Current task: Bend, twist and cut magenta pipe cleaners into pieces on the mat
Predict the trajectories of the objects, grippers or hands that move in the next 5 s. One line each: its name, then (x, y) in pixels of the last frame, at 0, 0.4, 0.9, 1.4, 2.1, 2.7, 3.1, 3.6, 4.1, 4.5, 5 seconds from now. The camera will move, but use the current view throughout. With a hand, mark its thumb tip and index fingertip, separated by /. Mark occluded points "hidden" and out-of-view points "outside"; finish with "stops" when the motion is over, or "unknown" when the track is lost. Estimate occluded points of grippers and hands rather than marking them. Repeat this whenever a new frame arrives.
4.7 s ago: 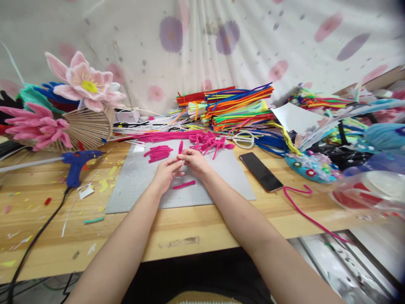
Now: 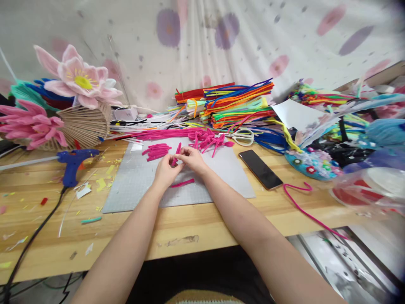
short folded magenta pipe cleaner: (178, 152) (178, 152) (179, 155) (179, 156) (180, 155) (181, 155) (180, 156) (181, 155) (177, 155) (176, 158) (173, 160)
left hand: (183, 162)/(177, 163) (177, 159)/(174, 160) (184, 163)/(180, 166) (181, 165)/(180, 165) (179, 163)/(181, 164) (179, 163)/(181, 163) (179, 163)/(181, 163) (179, 161)/(181, 162) (181, 162)/(182, 163) (164, 153)/(166, 155) (171, 153)/(169, 157)
right hand: (174, 155)/(181, 158) (174, 154)/(181, 157) (177, 160)/(184, 160) (176, 159)/(184, 159) (178, 157)/(180, 159) (178, 158)/(181, 157) (178, 158)/(181, 158) (178, 157)/(181, 158) (176, 156)/(179, 158) (174, 158)/(179, 162) (174, 162)/(175, 165)

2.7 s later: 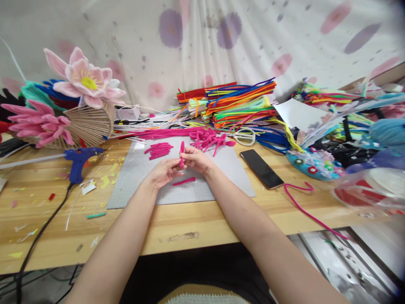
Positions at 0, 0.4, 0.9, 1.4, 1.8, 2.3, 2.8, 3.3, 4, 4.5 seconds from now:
short folded magenta pipe cleaner: (182, 154) (182, 155) (182, 154) (179, 154) (178, 157) (175, 159) (173, 160) (172, 161) (173, 158) (174, 158)
left hand: (180, 161)/(182, 161) (181, 161)/(182, 162) (180, 160)/(182, 161) (183, 161)/(183, 161) (166, 151)/(168, 154) (173, 152)/(171, 155) (173, 156)/(170, 161) (170, 157)/(170, 161) (169, 153)/(167, 160) (175, 153)/(173, 155)
right hand: (180, 156)/(182, 156) (179, 156)/(183, 156) (179, 156)/(182, 156) (177, 154)/(180, 157) (175, 156)/(181, 160) (175, 161)/(176, 163) (172, 163)/(174, 166) (173, 164)/(173, 168) (172, 162)/(172, 164) (172, 161)/(174, 164)

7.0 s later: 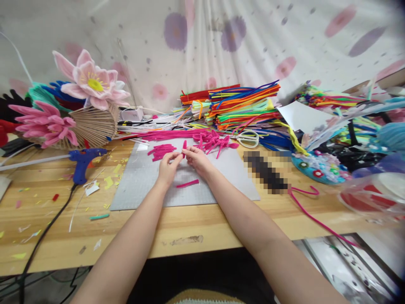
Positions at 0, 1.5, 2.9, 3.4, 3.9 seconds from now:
short folded magenta pipe cleaner: (184, 150) (178, 159) stops
right hand: (182, 150)/(187, 154) (179, 157)/(178, 160) (178, 159)/(176, 158) (178, 160)/(178, 159) (179, 160)/(179, 160)

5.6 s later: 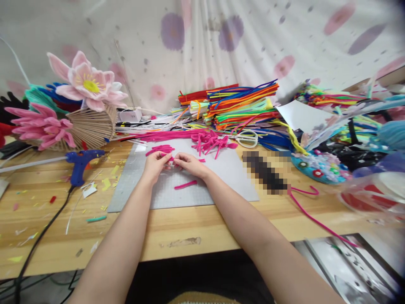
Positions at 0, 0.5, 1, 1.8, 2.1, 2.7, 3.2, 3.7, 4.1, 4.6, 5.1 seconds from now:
short folded magenta pipe cleaner: (172, 160) (171, 157) (174, 155) (175, 158) (176, 156) (176, 156) (176, 155) (185, 153) (185, 153) (179, 154) (174, 155)
left hand: (175, 154)/(169, 156) (171, 149)/(170, 155) (174, 145)/(174, 154) (179, 152)/(170, 159) (178, 150)/(173, 155) (177, 150)/(174, 151) (173, 149)/(172, 153) (181, 154)/(178, 160) (183, 151)/(180, 159) (178, 147)/(179, 155) (173, 148)/(169, 153)
right hand: (172, 161)/(175, 164) (172, 162)/(176, 163) (175, 159)/(178, 162) (173, 160)/(177, 163) (175, 158)/(178, 160) (177, 156)/(179, 159) (178, 156)/(181, 159) (180, 152)/(185, 147) (179, 151)/(187, 146) (175, 148)/(179, 153) (177, 156)/(178, 159)

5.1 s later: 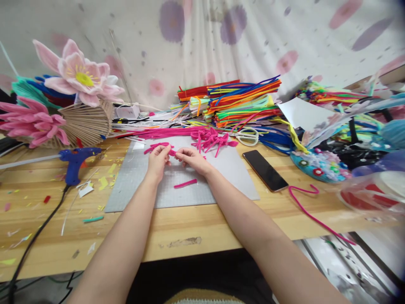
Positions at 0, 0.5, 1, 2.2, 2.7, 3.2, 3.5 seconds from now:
left hand: (172, 146)/(168, 151) (175, 147)/(172, 151) (180, 150)/(174, 154) (174, 148)/(175, 150) (174, 149)/(174, 150) (172, 147)/(173, 148) (175, 148)/(174, 153)

